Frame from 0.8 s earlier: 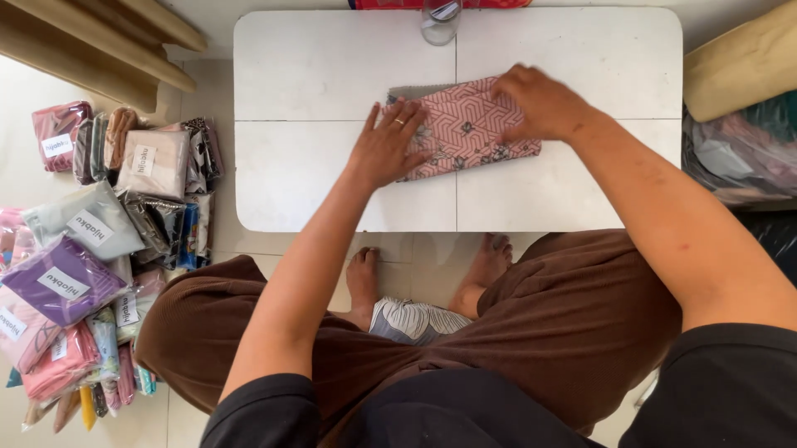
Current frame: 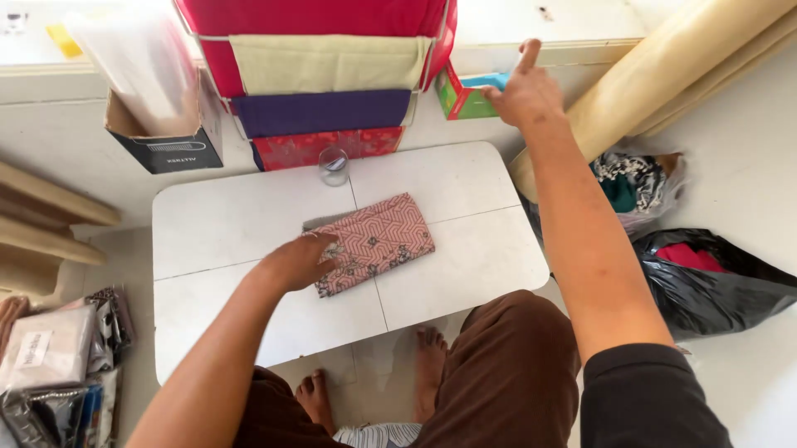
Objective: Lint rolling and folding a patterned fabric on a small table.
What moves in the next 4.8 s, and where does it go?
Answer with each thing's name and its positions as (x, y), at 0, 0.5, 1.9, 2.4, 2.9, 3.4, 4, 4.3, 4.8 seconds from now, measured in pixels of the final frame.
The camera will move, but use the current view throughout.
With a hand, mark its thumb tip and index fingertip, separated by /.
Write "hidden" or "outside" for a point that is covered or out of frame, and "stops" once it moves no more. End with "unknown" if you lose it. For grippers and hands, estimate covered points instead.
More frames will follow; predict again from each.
blue lint roller: (486, 82) (366, 181) (392, 224) (299, 260) (384, 217) (383, 233) (337, 235) (320, 239) (346, 223)
left hand: (326, 266)/(331, 240) (321, 255)/(327, 229) (278, 264)/(300, 219) (261, 246)/(279, 206) (309, 278)/(311, 236) (301, 251)/(308, 220) (276, 229)/(281, 202) (275, 227)/(279, 198) (283, 229)/(290, 206)
right hand: (489, 88)/(528, 44) (401, 187)/(396, 167) (407, 223)/(398, 209) (313, 257)/(299, 243) (409, 218)/(396, 202) (399, 229)/(386, 215) (360, 234)/(347, 219) (337, 236)/(323, 223) (368, 221)/(353, 208)

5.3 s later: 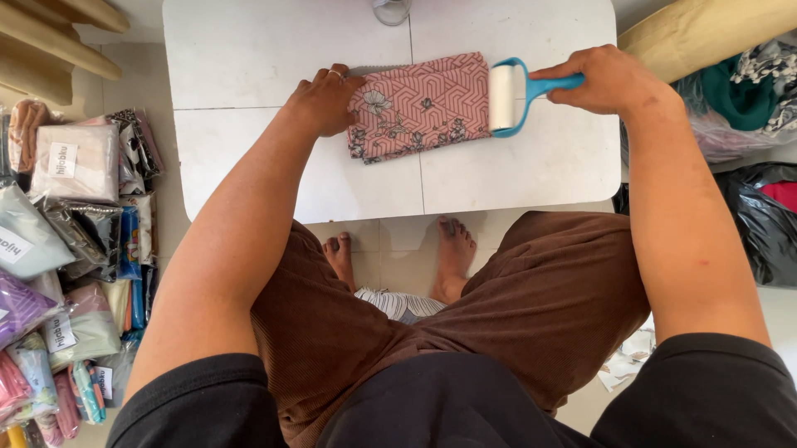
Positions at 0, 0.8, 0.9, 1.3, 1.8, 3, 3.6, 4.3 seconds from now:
pink patterned fabric: (418, 107) (418, 107) (418, 107) (418, 107) (420, 114) (407, 122) stops
blue lint roller: (517, 95) outside outside outside hidden outside outside (509, 101)
left hand: (353, 121)/(358, 78) (375, 102)/(378, 63) (385, 101)/(388, 59) (387, 124)/(396, 68) (372, 121)/(387, 96) (358, 116)/(369, 110) (360, 135)/(364, 107) (344, 154)/(349, 99)
right hand: (554, 98)/(541, 77) outside outside outside (476, 110)/(478, 13) outside outside (525, 104)/(521, 81)

